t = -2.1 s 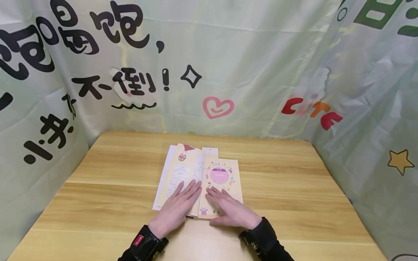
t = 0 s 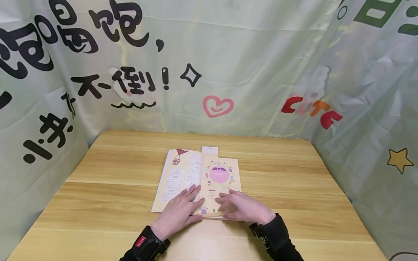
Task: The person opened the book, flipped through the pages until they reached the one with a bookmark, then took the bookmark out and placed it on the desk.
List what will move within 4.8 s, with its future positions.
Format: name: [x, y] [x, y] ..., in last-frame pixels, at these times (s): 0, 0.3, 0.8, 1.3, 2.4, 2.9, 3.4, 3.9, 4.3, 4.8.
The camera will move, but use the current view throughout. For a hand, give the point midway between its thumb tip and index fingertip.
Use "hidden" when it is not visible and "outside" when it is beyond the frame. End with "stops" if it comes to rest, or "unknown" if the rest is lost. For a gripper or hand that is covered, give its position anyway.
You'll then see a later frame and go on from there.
right hand: [225, 216] [227, 215] [229, 206] [230, 197] [227, 178] [226, 178] [217, 184] [208, 192] [204, 197] [201, 208]

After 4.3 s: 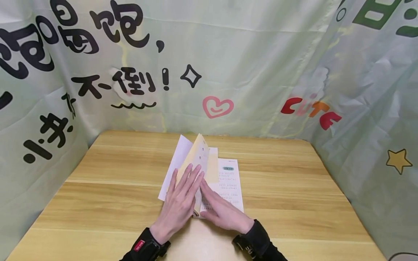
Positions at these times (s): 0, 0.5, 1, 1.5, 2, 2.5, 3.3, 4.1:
left hand: [200, 184] [189, 183] [193, 190] [195, 192] unknown
right hand: [203, 198] [201, 208] [201, 210] unknown

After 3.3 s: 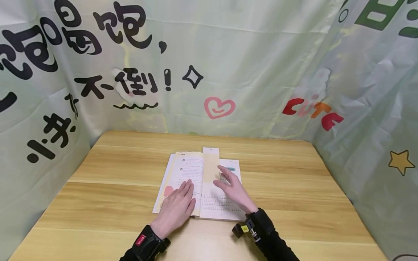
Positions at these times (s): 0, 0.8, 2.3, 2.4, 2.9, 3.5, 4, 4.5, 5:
cream and white paper bookmark: [211, 170] [211, 170] [211, 170] [211, 170] [214, 170] [223, 170] [233, 169] [242, 168] [250, 169]
right hand: [220, 174] [223, 173] [220, 176] [221, 177] [224, 177] [234, 177] [244, 176] [255, 176] [262, 176]

